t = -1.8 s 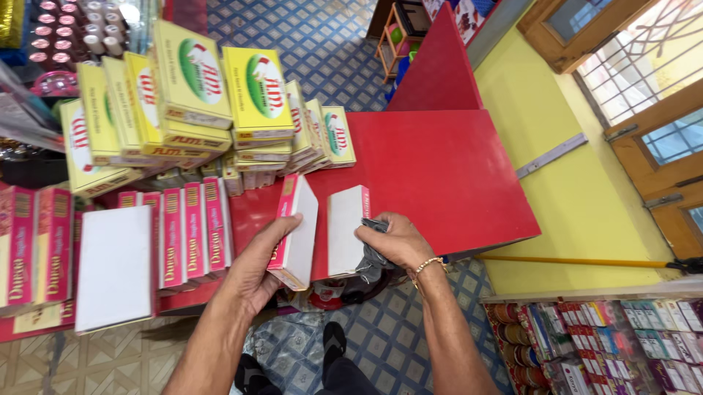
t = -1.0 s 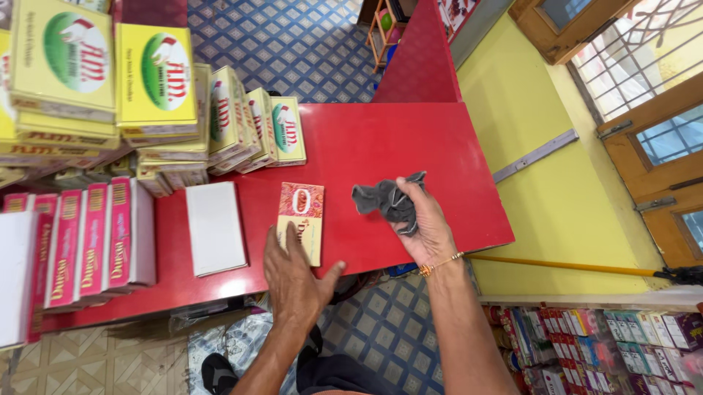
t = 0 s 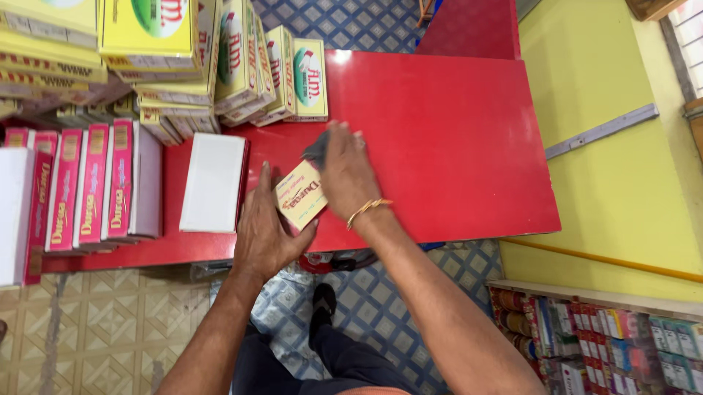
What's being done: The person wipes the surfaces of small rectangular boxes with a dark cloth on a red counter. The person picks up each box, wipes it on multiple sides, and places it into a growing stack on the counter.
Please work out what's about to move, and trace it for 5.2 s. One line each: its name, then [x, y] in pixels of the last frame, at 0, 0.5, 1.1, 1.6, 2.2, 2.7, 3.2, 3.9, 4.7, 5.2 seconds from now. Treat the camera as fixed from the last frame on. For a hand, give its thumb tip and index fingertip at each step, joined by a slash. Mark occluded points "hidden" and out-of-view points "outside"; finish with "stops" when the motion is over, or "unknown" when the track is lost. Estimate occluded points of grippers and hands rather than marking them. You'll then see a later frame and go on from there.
dark grey cloth: [319, 148] [311, 173] [322, 180] [339, 168] [312, 168] [301, 160] [319, 160] [272, 187] [246, 192] [291, 175]
small pink and cream Durga box: [311, 184] [314, 182] [293, 184] [307, 186] [303, 182] [303, 179] [293, 187] [272, 183] [239, 206] [268, 204]
left hand: [313, 224]/[260, 160] [311, 228]/[265, 160] [291, 220]/[265, 166] [301, 223]/[274, 172] [292, 210]/[278, 183] [285, 214]/[279, 185] [287, 208]/[274, 189] [277, 206]/[270, 175] [222, 166]/[274, 161] [234, 198]/[287, 198]
right hand: [322, 160]/[335, 120] [310, 202]/[291, 172] [320, 220]/[311, 170] [336, 200]/[335, 151] [320, 210]/[295, 168] [295, 205]/[275, 174] [327, 196]/[310, 144] [295, 188]/[264, 132] [246, 222]/[244, 154] [277, 180]/[286, 149]

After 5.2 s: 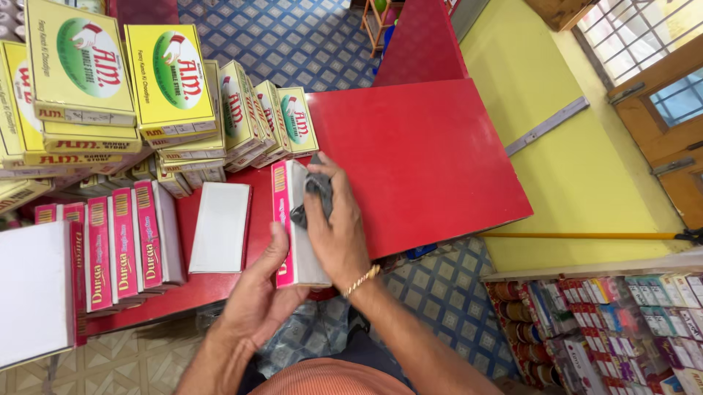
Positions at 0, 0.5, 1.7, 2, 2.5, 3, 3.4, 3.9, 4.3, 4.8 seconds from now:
dark grey cloth: [314, 195] [255, 240] [274, 236] [264, 281] [318, 181] [323, 182] [360, 214] [375, 217] [320, 230] [347, 214]
small pink and cream Durga box: [297, 224] [282, 230] [279, 211] [296, 229] [289, 242] [287, 228] [326, 234] [343, 212] [354, 207] [378, 194]
pink and cream Durga box: [221, 227] [221, 227] [221, 227] [221, 227] [221, 227] [221, 227] [221, 227] [221, 227] [252, 224] [253, 220]
left hand: [269, 222]/[310, 217] [258, 222]/[290, 217] [248, 192]/[294, 204] [259, 202]/[300, 218] [311, 247]/[305, 205] [296, 268]/[298, 199] [310, 242]/[322, 207] [281, 246]/[271, 204] [277, 256]/[228, 217] [278, 244]/[226, 212]
right hand: [303, 202]/[307, 174] [269, 271]/[243, 226] [271, 285]/[260, 230] [264, 311]/[254, 280] [316, 205]/[317, 143] [324, 189]/[312, 165] [337, 218]/[337, 209] [365, 228]/[372, 201] [328, 251]/[314, 220] [354, 231]/[338, 202]

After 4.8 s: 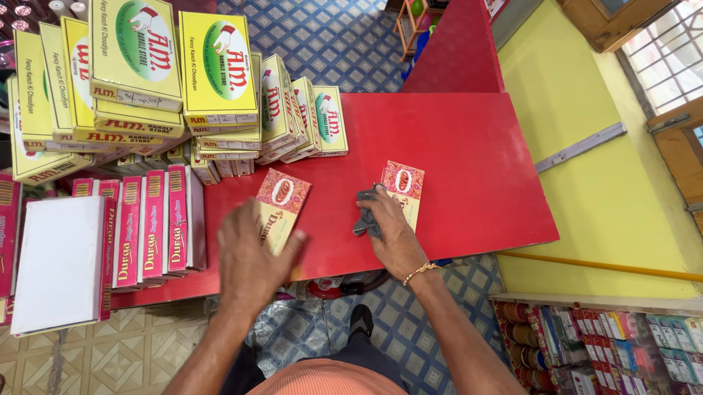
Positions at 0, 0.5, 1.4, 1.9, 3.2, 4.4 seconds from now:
dark grey cloth: [368, 214] [272, 201] [304, 182] [300, 190] [301, 185] [285, 210]
pink and cream Durga box: [277, 211] [297, 214] [292, 210] [294, 197] [294, 198] [279, 219]
left hand: [298, 236]/[252, 200] [294, 262]/[249, 201] [301, 245]/[267, 201] [296, 247]/[256, 190] [287, 242]/[254, 192] [285, 247]/[259, 201]
right hand: [374, 231]/[361, 201] [269, 243]/[265, 207] [296, 210]/[294, 182] [302, 213]/[304, 178] [290, 212]/[294, 180] [285, 240]/[277, 205]

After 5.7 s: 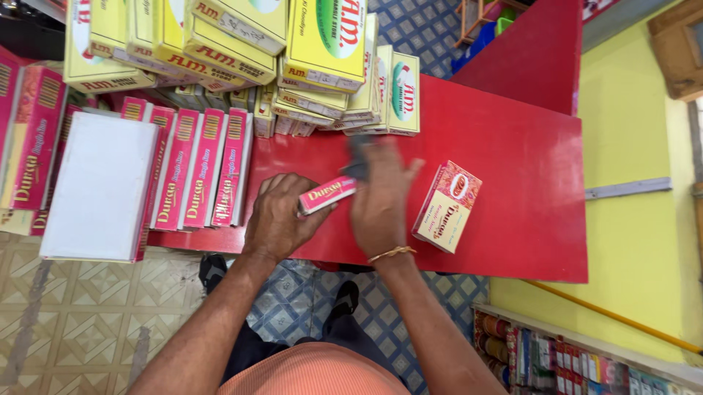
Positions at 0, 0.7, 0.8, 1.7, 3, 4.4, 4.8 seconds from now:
dark grey cloth: [359, 157] [286, 182] [301, 184] [377, 161] [365, 175] [385, 208] [398, 177]
pink and cream Durga box: [332, 194] [337, 167] [337, 166] [315, 200] [334, 230] [355, 241] [343, 235]
left hand: [330, 209]/[314, 192] [311, 205]/[301, 178] [311, 207]/[300, 181] [290, 214]/[313, 207] [344, 245]/[332, 228] [383, 256]/[360, 173] [328, 188]/[365, 195]
right hand: [354, 182]/[355, 146] [307, 213]/[295, 174] [323, 215]/[307, 170] [380, 176]/[382, 146] [386, 196]/[376, 161] [404, 232]/[389, 184] [395, 200]/[411, 146]

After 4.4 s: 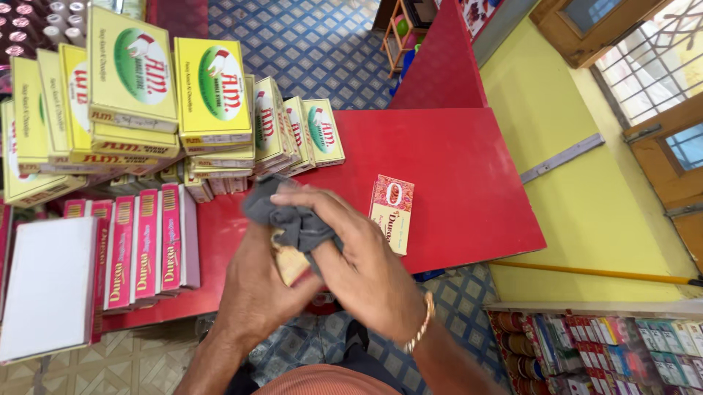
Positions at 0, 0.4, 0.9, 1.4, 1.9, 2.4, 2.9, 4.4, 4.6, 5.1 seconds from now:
dark grey cloth: [288, 216] [296, 188] [279, 207] [259, 198] [243, 218] [269, 266] [271, 244] [251, 250] [284, 221] [287, 249]
pink and cream Durga box: [291, 258] [287, 257] [247, 227] [255, 262] [276, 248] [273, 242] [239, 246] [202, 261] [233, 274] [225, 250]
left hand: [321, 263]/[279, 197] [254, 218]/[303, 218] [245, 209]/[256, 197] [228, 227]/[280, 215] [249, 219]/[303, 212] [272, 252]/[286, 231] [242, 257]/[265, 220] [211, 239]/[226, 232] [232, 259]/[236, 245] [234, 252]/[216, 240]
right hand: [311, 231]/[286, 195] [301, 208]/[295, 160] [294, 235]/[277, 192] [262, 231]/[246, 181] [262, 265]/[241, 203] [292, 305]/[270, 250] [277, 287]/[269, 230] [220, 264]/[232, 226] [271, 237]/[277, 205] [282, 262]/[289, 229]

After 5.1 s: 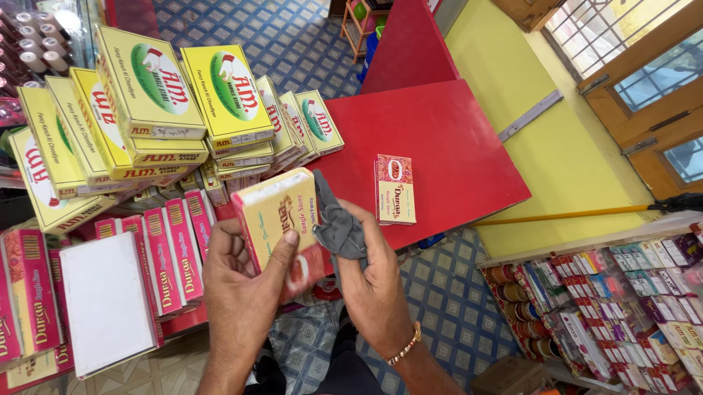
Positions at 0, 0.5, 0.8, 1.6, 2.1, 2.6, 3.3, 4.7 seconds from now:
dark grey cloth: [338, 225] [354, 211] [314, 236] [452, 212] [437, 226] [423, 217] [243, 258] [308, 241]
pink and cream Durga box: [282, 234] [311, 255] [329, 240] [408, 201] [406, 186] stops
pink and cream Durga box: [201, 225] [201, 225] [201, 225] [201, 225] [201, 225] [201, 225] [217, 249] [312, 223]
pink and cream Durga box: [183, 249] [183, 249] [183, 249] [183, 249] [183, 249] [183, 249] [184, 248] [216, 247]
left hand: [286, 237]/[264, 229] [302, 239]/[304, 232] [326, 244]/[328, 231] [379, 180]/[368, 180] [411, 180]/[372, 148] [374, 199]/[345, 171] [207, 293]/[192, 243] [313, 265]/[272, 221]
right hand: [337, 237]/[336, 206] [342, 228]/[349, 197] [340, 275]/[318, 226] [439, 218]/[436, 197] [430, 228]/[435, 212] [414, 225]/[418, 206] [218, 279]/[240, 243] [323, 257]/[306, 223]

